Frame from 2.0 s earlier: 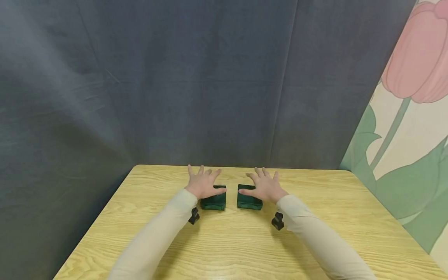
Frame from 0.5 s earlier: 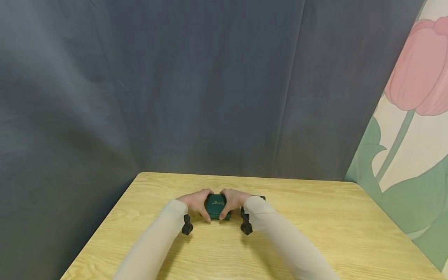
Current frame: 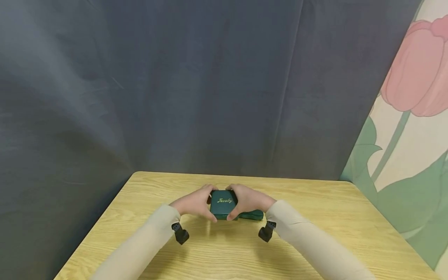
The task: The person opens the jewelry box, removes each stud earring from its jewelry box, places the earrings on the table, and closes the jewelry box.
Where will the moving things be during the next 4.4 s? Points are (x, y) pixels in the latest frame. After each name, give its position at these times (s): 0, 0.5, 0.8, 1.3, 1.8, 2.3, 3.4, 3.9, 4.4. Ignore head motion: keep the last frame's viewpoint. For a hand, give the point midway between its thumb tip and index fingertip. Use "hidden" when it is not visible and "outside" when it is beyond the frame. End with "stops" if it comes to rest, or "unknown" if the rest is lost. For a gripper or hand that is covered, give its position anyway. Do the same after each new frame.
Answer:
green jewelry box lid: (223, 202) (232, 230) (233, 235) stops
green jewelry box base with black insert: (223, 215) (232, 245) (233, 249) stops
left hand: (224, 206) (233, 233) (234, 238) (229, 237) (230, 242) stops
right hand: (230, 205) (239, 232) (240, 237) (240, 237) (240, 237) (231, 242) stops

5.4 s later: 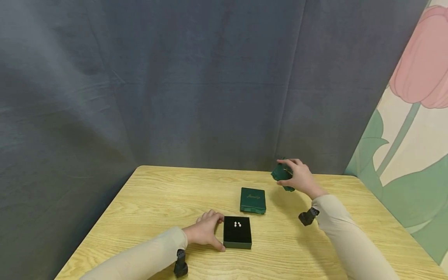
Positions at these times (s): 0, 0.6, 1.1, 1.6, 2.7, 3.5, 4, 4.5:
green jewelry box lid: (282, 175) (299, 197) (300, 198) (304, 198) stops
right hand: (282, 173) (299, 193) (297, 193) (271, 185) (243, 228) stops

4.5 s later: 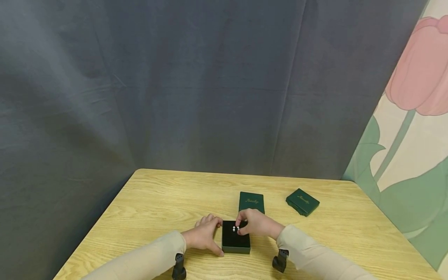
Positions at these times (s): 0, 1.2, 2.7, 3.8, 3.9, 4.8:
pearl stud earring: (238, 229) (260, 233) stops
right hand: (243, 231) (265, 235) (255, 218) (238, 231) stops

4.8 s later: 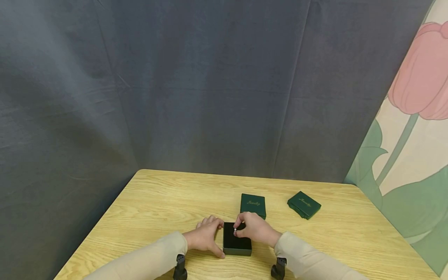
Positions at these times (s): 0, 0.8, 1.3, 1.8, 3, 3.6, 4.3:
pearl stud earring: (235, 230) (235, 230) (245, 216) (265, 221) (266, 236) stops
right hand: (240, 233) (240, 232) (250, 216) (268, 223) (271, 238) (270, 237) (294, 185)

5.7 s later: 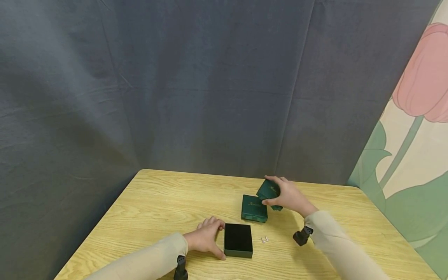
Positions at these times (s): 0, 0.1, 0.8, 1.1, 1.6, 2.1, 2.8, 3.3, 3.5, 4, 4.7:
green jewelry box lid: (270, 194) (266, 195) (239, 221) (236, 233) (235, 238) (235, 241) (236, 238) (235, 237) (231, 215) (222, 186) (218, 199)
green jewelry box base with black insert: (238, 240) (238, 240) (238, 240) (238, 253) (237, 253) (237, 254) (235, 253) (234, 253) (230, 229) (222, 197) (217, 209)
left hand: (232, 243) (231, 243) (232, 242) (232, 243) (232, 242) (232, 242) (232, 244) (231, 241) (227, 217) (222, 186) (218, 199)
right hand: (269, 190) (266, 191) (237, 222) (233, 234) (232, 239) (232, 241) (237, 237) (238, 237) (234, 216) (226, 187) (222, 199)

